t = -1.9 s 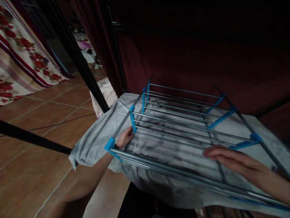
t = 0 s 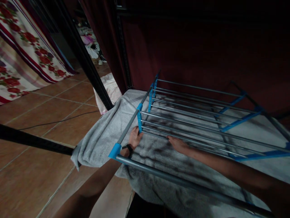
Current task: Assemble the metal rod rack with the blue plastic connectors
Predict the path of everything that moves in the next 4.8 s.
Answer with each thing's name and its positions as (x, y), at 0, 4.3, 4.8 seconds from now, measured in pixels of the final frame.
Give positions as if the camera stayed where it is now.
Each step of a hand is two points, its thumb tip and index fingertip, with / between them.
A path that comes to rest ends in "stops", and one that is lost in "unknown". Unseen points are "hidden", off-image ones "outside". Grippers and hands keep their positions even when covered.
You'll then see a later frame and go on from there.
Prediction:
metal rod rack with blue connectors: (193, 132) (184, 131) (183, 131)
right hand: (169, 141)/(166, 140) (277, 206)/(271, 204) (270, 202)/(263, 202)

